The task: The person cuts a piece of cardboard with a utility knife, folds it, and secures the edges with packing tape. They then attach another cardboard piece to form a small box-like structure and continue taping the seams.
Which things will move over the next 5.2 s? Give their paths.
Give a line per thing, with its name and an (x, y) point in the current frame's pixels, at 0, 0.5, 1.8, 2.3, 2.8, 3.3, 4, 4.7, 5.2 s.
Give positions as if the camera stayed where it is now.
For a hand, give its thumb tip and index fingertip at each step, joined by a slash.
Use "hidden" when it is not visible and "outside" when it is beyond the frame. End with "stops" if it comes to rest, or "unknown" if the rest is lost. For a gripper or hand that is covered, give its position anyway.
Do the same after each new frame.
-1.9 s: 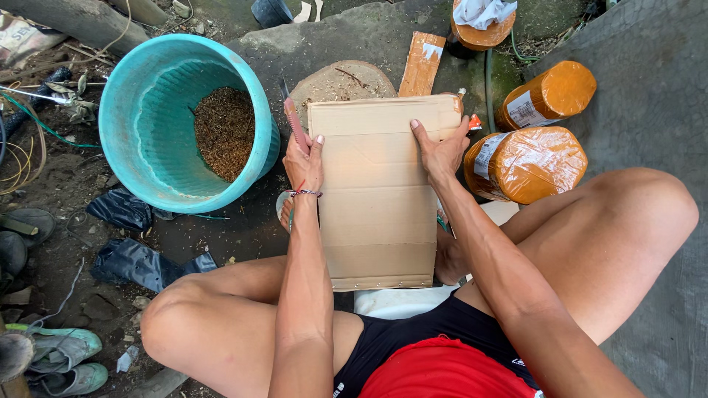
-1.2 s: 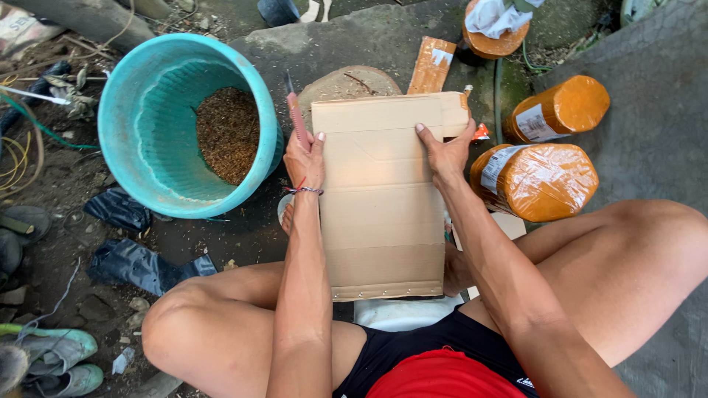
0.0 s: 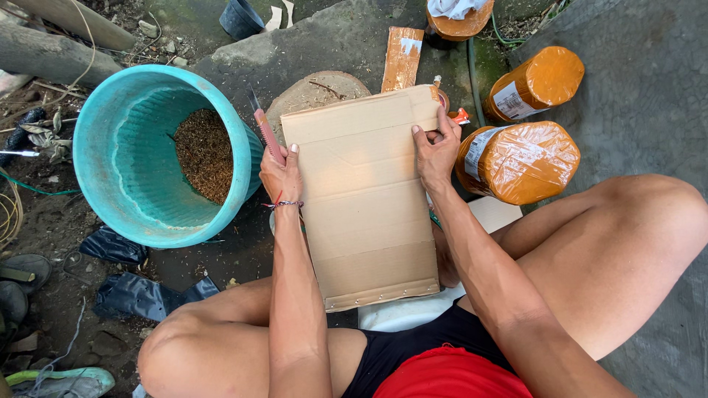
pink utility knife: (265, 128) (265, 128) (266, 128) (256, 135) (344, 97) (368, 100) (416, 109) (420, 126) (442, 168)
left hand: (293, 144)/(286, 158) (293, 145)/(286, 158) (293, 145)/(285, 156) (295, 147)/(280, 153) (350, 121)/(346, 126) (360, 138)/(348, 128) (384, 161)/(378, 124) stops
right hand: (414, 127)/(440, 104) (410, 126)/(437, 105) (404, 141)/(436, 116) (368, 157)/(366, 129) (366, 148)/(361, 130) (358, 100)/(352, 108) (416, 121)/(418, 105) (423, 141)/(423, 133) (443, 175)/(447, 175)

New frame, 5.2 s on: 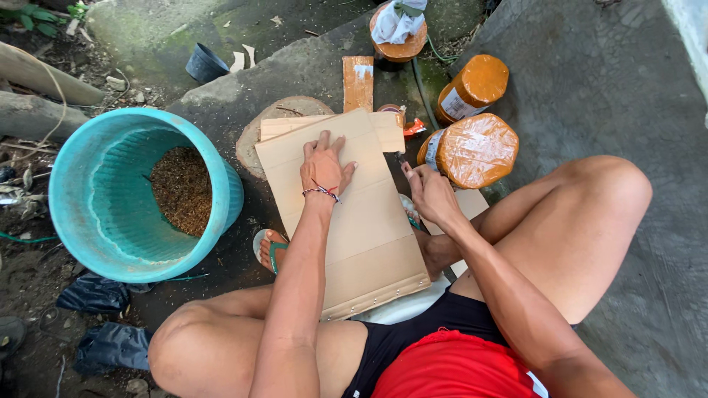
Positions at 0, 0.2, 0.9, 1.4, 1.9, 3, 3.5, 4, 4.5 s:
large cardboard sheet: (343, 212) (339, 210) (316, 236) stops
narrow cardboard strip: (376, 130) (376, 130) (343, 42) (315, 138) (344, 205) (361, 134) (365, 141) stops
pink utility knife: (407, 169) (403, 183) outside (371, 79) (308, 193) (295, 174) (275, 160) (296, 155) (304, 163)
left hand: (353, 170)/(341, 140) (345, 171)/(302, 135) (298, 125)/(235, 94) (264, 128)/(277, 130) (330, 191)/(327, 196) (287, 171)/(296, 172) (276, 177)/(291, 173) (302, 172)/(315, 174) (302, 173)/(314, 190)
right hand: (409, 175)/(413, 176) (402, 191)/(411, 201) (398, 10)/(435, 21) (365, 108)/(347, 129) (330, 204)/(314, 193) (335, 134)/(324, 128) (318, 142)/(324, 138) stops

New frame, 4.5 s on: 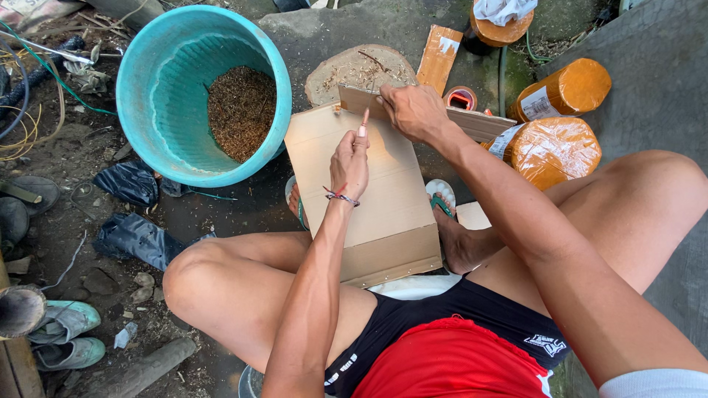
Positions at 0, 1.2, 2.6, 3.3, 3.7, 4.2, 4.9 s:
large cardboard sheet: (365, 193) (365, 193) (365, 193) (365, 193) (365, 193) (398, 133) (635, 171)
narrow cardboard strip: (431, 115) (430, 119) (441, 120) (451, 121) (439, 147) (446, 132) (634, 193)
pink utility knife: (364, 119) (366, 115) (366, 121) (365, 135) (353, 155) (283, 122) hidden
left hand: (359, 128)/(364, 151) (364, 118)/(366, 138) (364, 125)/(364, 143) (366, 142)/(361, 154) (357, 145)/(354, 152) (298, 135)/(301, 140) (351, 100)/(335, 79)
right hand: (380, 101)/(394, 103) (384, 107)/(389, 107) (390, 118)/(389, 115) (396, 92)/(396, 86) (416, 103)/(421, 105) (433, 91)/(439, 85) outside

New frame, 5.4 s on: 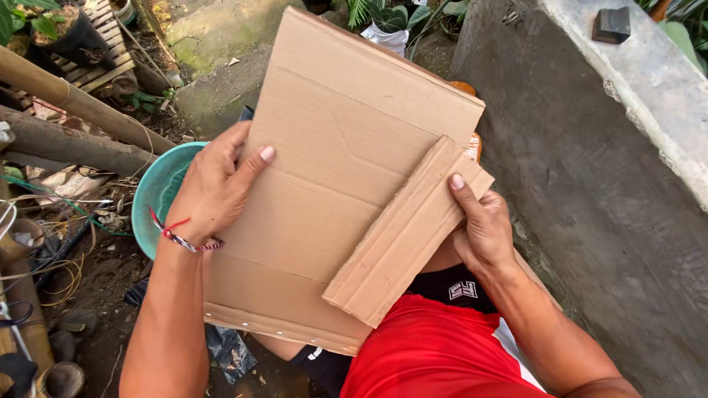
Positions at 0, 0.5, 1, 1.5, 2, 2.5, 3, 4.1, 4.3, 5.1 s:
large cardboard sheet: (332, 188) (269, 240) (316, 232) (309, 233) (316, 235) (332, 232) (318, 228) (336, 245) (332, 237) (329, 236)
narrow cardboard strip: (407, 232) (472, 203) (438, 198) (423, 193) (420, 161) (414, 159) (411, 167) (459, 241) (451, 239) (441, 227)
left hand: (270, 150)/(269, 123) (260, 169)/(252, 165) (332, 188)/(312, 171) (312, 198)/(289, 183) (289, 196)/(265, 193) (318, 186)/(288, 187) (302, 179)/(272, 182) (330, 199)/(304, 188) (339, 197)/(309, 187) (400, 182)/(384, 166)
right hand: (458, 181)/(446, 173) (505, 143)/(486, 147) (444, 131)/(425, 137) (427, 128)/(410, 142) (468, 183)/(494, 153) (461, 220)/(459, 210) (458, 239)/(444, 215) (419, 153)/(417, 151) (400, 147)/(395, 150) (397, 135)/(389, 135)

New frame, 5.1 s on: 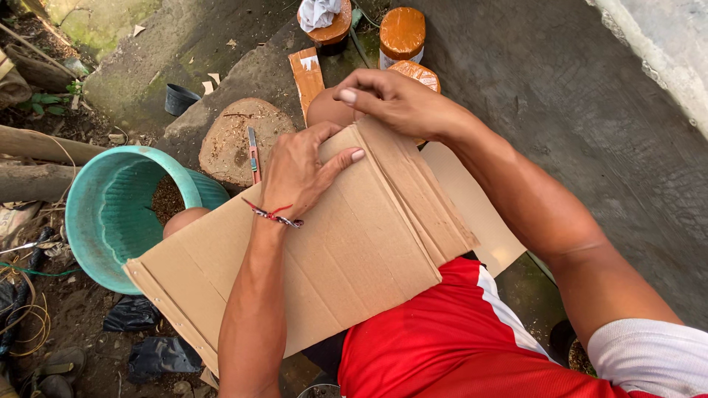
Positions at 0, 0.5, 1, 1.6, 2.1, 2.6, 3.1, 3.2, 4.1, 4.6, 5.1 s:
large cardboard sheet: (293, 245) (305, 239) (300, 238) (290, 234) (287, 238) (303, 235) (303, 239) (303, 239) (355, 238) (346, 261) (342, 250)
narrow cardboard strip: (418, 190) (417, 180) (414, 181) (358, 127) (352, 124) (381, 123) (383, 123) (383, 122) (462, 129) (443, 148) (427, 147)
pink utility knife: (254, 156) (254, 156) (254, 156) (254, 156) (254, 156) (254, 156) (254, 156) (254, 156) (254, 156) (271, 166) (255, 140)
left hand: (364, 152)/(343, 135) (352, 151)/(333, 131) (351, 148)/(332, 128) (275, 113)/(257, 108) (270, 112)/(251, 109) (291, 107)/(289, 105) (297, 111)/(289, 106) (298, 111)/(291, 106) (362, 107)/(356, 105) (287, 175)/(259, 189) (249, 148)/(243, 150)
right hand: (349, 96)/(340, 97) (413, 147)/(403, 151) (398, 148)/(388, 153) (448, 178)/(405, 179) (403, 187)/(394, 180) (430, 184)/(445, 197) (434, 184)/(428, 188) (437, 185)/(429, 186) (507, 212)/(510, 218) (474, 221)/(480, 229) (463, 214)/(474, 228)

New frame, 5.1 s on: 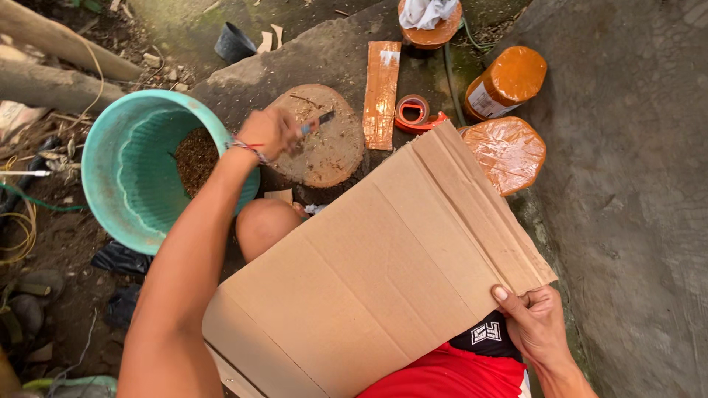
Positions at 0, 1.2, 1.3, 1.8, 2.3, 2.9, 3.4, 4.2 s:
large cardboard sheet: (360, 276) (349, 266) (347, 266) (351, 266) (350, 266) (350, 266) (340, 258) (342, 274)
narrow cardboard strip: (487, 206) (489, 176) (488, 176) (491, 175) (490, 176) (490, 175) (478, 181) (478, 186)
pink utility knife: (306, 128) (345, 230) (346, 229) (344, 232) (341, 232) (340, 233) (393, 212) (414, 188)
left hand: (296, 134)/(289, 133) (326, 251)/(319, 232) (327, 249)/(320, 230) (329, 253)/(314, 231) (326, 254)/(312, 238) (324, 256)/(309, 237) (361, 233)/(350, 214) (386, 203)/(377, 186)
right hand: (500, 292)/(505, 309) (500, 259)/(502, 274) (500, 260)/(502, 276) (504, 262)/(506, 269) (504, 263)/(506, 269) (503, 263)/(507, 273) (492, 267)/(495, 279) (488, 267)/(500, 288)

